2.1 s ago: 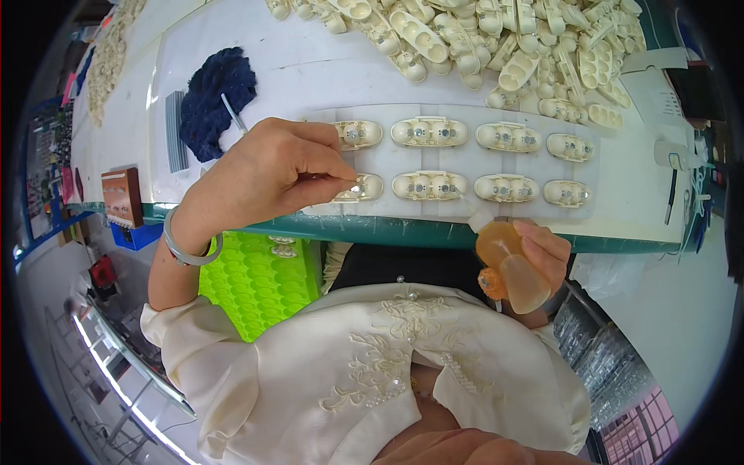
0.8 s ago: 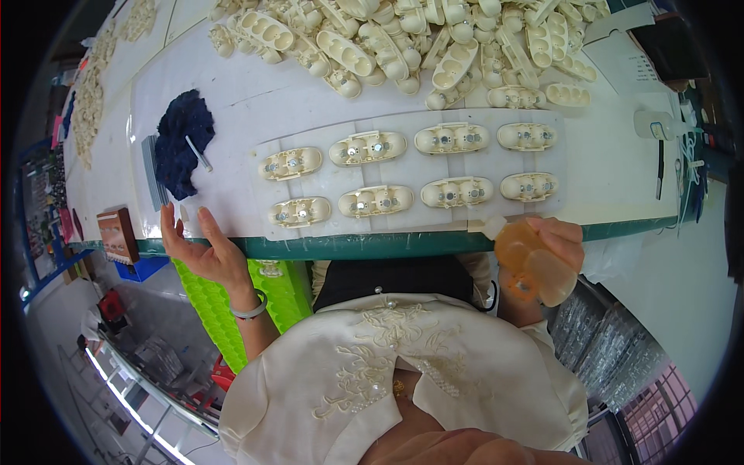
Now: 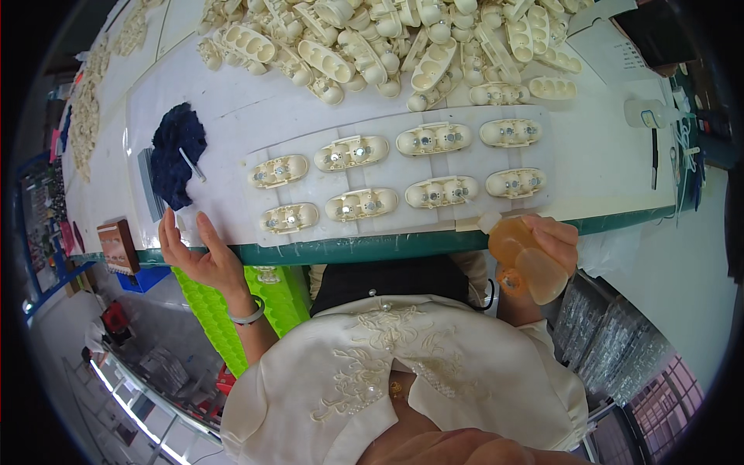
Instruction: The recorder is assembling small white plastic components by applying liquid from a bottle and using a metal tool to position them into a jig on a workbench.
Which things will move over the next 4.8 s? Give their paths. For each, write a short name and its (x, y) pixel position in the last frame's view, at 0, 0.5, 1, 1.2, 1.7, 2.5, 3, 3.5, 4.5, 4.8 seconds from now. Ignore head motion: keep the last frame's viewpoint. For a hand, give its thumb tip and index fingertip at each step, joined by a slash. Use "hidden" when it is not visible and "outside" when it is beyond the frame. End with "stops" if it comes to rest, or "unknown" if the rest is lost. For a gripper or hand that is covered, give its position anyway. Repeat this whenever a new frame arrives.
squeeze bottle of amber liquid: (525, 257) (537, 254) (551, 254) (553, 251) (551, 252) (553, 248) (563, 250) (558, 248) (572, 251) (562, 252)
left hand: (197, 218)/(170, 210) (195, 211)/(169, 192) (441, 197)/(459, 178) (448, 191)/(462, 177) (441, 182)/(452, 174) (439, 185)/(449, 175) (444, 185)/(450, 173) (434, 190)/(449, 180) (432, 190)/(440, 176) (430, 188)/(436, 175)
right hand: (503, 254)/(533, 235) (511, 247)/(550, 227) (541, 240)/(562, 223) (541, 249)/(559, 224) (542, 253)/(555, 219) (543, 246)/(561, 218) (556, 251)/(570, 222) (546, 251)/(563, 222) (565, 251)/(580, 228) (545, 252)/(572, 232)

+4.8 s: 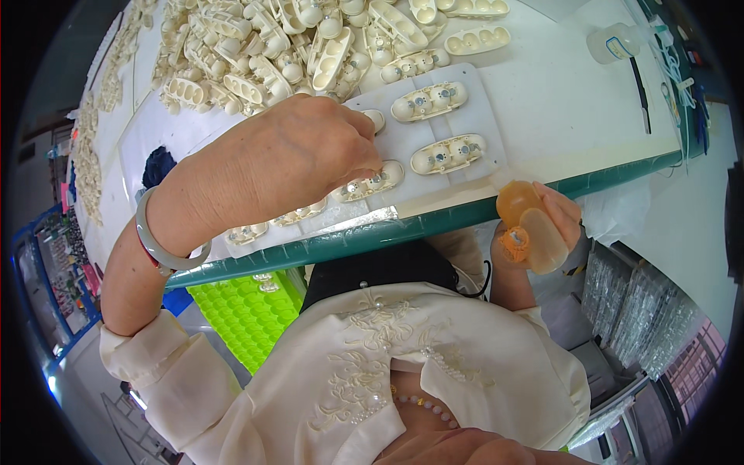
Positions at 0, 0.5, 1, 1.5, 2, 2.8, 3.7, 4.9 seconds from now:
squeeze bottle of amber liquid: (531, 224) (548, 199) (643, 148) (645, 106) (629, 106) stops
white oval plastic component: (246, 231) (246, 231) (246, 231) (246, 231) (246, 231) (258, 219) (266, 369) hidden
white oval plastic component: (449, 153) (449, 153) (449, 153) (449, 153) (449, 153) (537, 94) (279, 289) (276, 296)
left hand: (357, 179)/(362, 165) (359, 174)/(365, 163) (370, 155)/(351, 148) (272, 203)/(262, 170) (214, 250)/(189, 221) (264, 219)/(248, 206) (276, 374)/(271, 368) (301, 367)/(287, 370)
right hand: (511, 226)/(546, 198) (550, 203)/(554, 177) (643, 142)/(662, 136) (631, 115)/(651, 104) (506, 162)/(510, 87) (563, 116)/(570, 83) (291, 285)/(282, 276) (362, 249)/(347, 233)

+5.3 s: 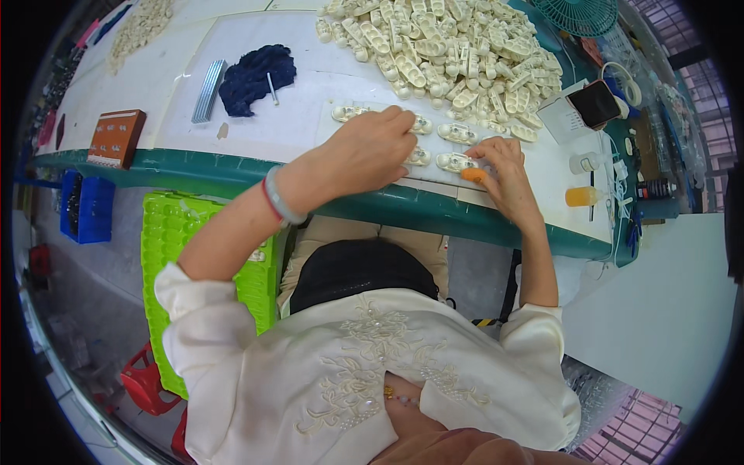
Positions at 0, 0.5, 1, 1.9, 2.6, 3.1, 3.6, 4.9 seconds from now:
white oval plastic component: (413, 156) (361, 106) (269, 384) hidden hidden (253, 394) stops
white oval plastic component: (458, 163) (375, 221) (251, 263) (248, 269) stops
white oval plastic component: (352, 114) (352, 114) (352, 114) (352, 114) (358, 87) (200, 340) (259, 390) hidden
white oval plastic component: (415, 124) (415, 124) (415, 124) (415, 124) (415, 124) hidden hidden (275, 98)
white oval plastic component: (458, 134) (458, 134) (458, 134) (458, 134) (458, 134) hidden hidden (345, 202)
white oval plastic component: (489, 140) (489, 140) (489, 140) (489, 140) (526, 125) (254, 278) stops
left hand: (399, 170)/(403, 148) (332, 133)/(326, 107) (276, 388)/(267, 386) (242, 268)/(222, 251) (350, 114)/(349, 86) (215, 352)/(207, 348) (268, 387)/(265, 395) (270, 124)/(260, 102)
right hand: (477, 179)/(472, 155) (390, 232)/(388, 207) (264, 263)/(261, 249) (512, 151)/(519, 125) (525, 151)/(525, 128) (264, 282)/(260, 266) (278, 263)/(274, 247) (381, 200)/(366, 181)

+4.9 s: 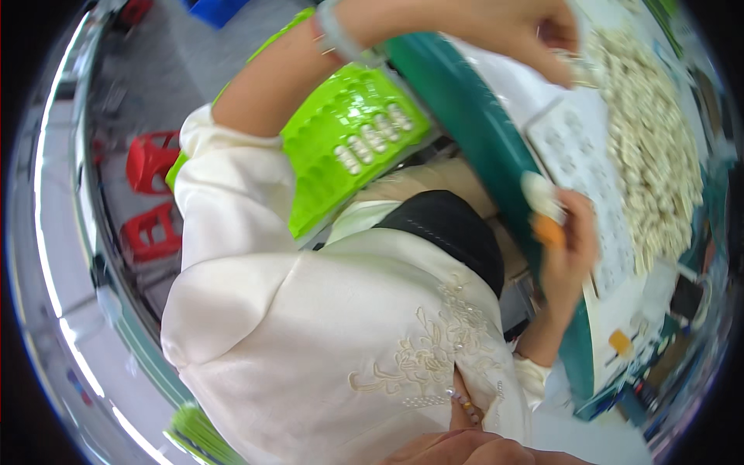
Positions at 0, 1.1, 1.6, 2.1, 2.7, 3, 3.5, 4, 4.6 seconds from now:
white oval plastic component: (578, 70) (262, 239) hidden hidden hidden hidden hidden hidden hidden
white oval plastic component: (541, 196) (331, 172) (339, 173) (332, 171) (343, 173) hidden hidden hidden hidden
white oval plastic component: hidden hidden hidden hidden hidden hidden hidden (610, 153) (568, 185)
white oval plastic component: hidden hidden hidden hidden hidden hidden hidden (635, 168) (646, 183)
left hand: (552, 79)/(549, 51) (276, 245)/(263, 243) (339, 192)/(340, 171) (333, 194)/(342, 183) (338, 173)/(349, 162) (399, 128)/(428, 126) (583, 88)/(607, 74) (619, 146)/(623, 140) (582, 192)/(604, 170)
right hand: (546, 217)/(554, 193) (426, 196)/(426, 182) (506, 238)/(508, 228) (502, 230)/(502, 218) (513, 244)/(514, 232) (558, 237)/(571, 221) (604, 114)/(621, 95) (629, 181)/(631, 159) (633, 191)/(642, 171)

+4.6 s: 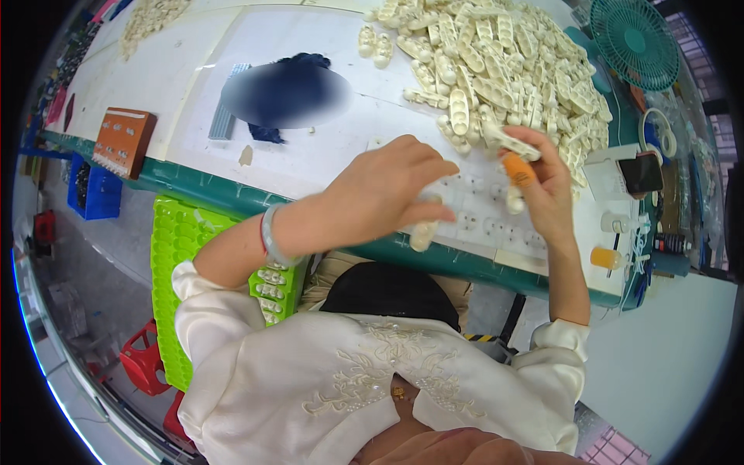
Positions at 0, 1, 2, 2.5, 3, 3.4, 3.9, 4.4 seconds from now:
white oval plastic component: (425, 223) (412, 164) (406, 161) stops
white oval plastic component: (513, 143) (461, 177) stops
white oval plastic component: (515, 198) (487, 156) (453, 212) stops
white oval plastic component: hidden hidden hidden hidden (440, 114) (506, 129) (511, 193) (511, 193)
white oval plastic component: hidden hidden hidden hidden hidden (546, 159) (548, 165) (537, 198)
white oval plastic component: (366, 41) (366, 41) (366, 41) (366, 41) (372, 46) (376, 51) (381, 56) (366, 69)
white oval plastic component: (382, 50) (382, 50) (382, 50) (382, 50) (385, 51) (388, 58) (397, 66) (387, 71)
left hand: (443, 219)/(455, 175) (410, 176)/(421, 154) (379, 202)/(404, 173) (393, 211)/(407, 183) (387, 69)/(377, 40) (382, 75)/(372, 58) (391, 77)/(381, 55) (371, 81)/(371, 63)
right hand: (503, 163)/(502, 131) (481, 175)/(491, 157) (453, 234)/(461, 208) (443, 233)/(462, 199) (443, 144)/(445, 122) (525, 177)/(531, 150) (547, 204)/(557, 187) (557, 231)/(554, 209)

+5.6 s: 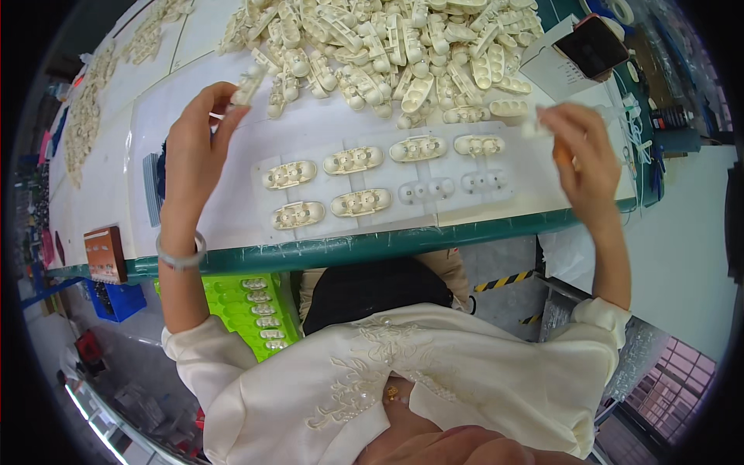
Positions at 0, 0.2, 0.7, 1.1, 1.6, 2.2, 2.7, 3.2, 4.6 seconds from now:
clear needle-tip bottle with label: (593, 121) (593, 121) (593, 121) (593, 121) (596, 124) (626, 181) (609, 207) (594, 188) (604, 175)
white oval plastic component: (242, 93) (436, 190) stops
white oval plastic component: (536, 124) (489, 184) (482, 183) (493, 183) (493, 183) (494, 180) (495, 181) (482, 180) (482, 180)
white oval plastic component: (252, 77) (232, 101) stops
left hand: (244, 117)/(234, 93) (400, 206)/(417, 181) (452, 180)/(464, 154) (467, 154)/(476, 138) (451, 152)/(458, 124) (475, 199)/(489, 173) (477, 194)/(492, 173) (445, 191)/(462, 151) (417, 210)/(426, 181)
right hand: (550, 145)/(542, 115) (505, 191)/(493, 174) (498, 205)/(486, 185) (556, 208)/(564, 198) (594, 139)/(601, 101) (618, 180)/(626, 163) (596, 207)/(605, 186) (581, 187)/(587, 169) (597, 173)/(605, 160)

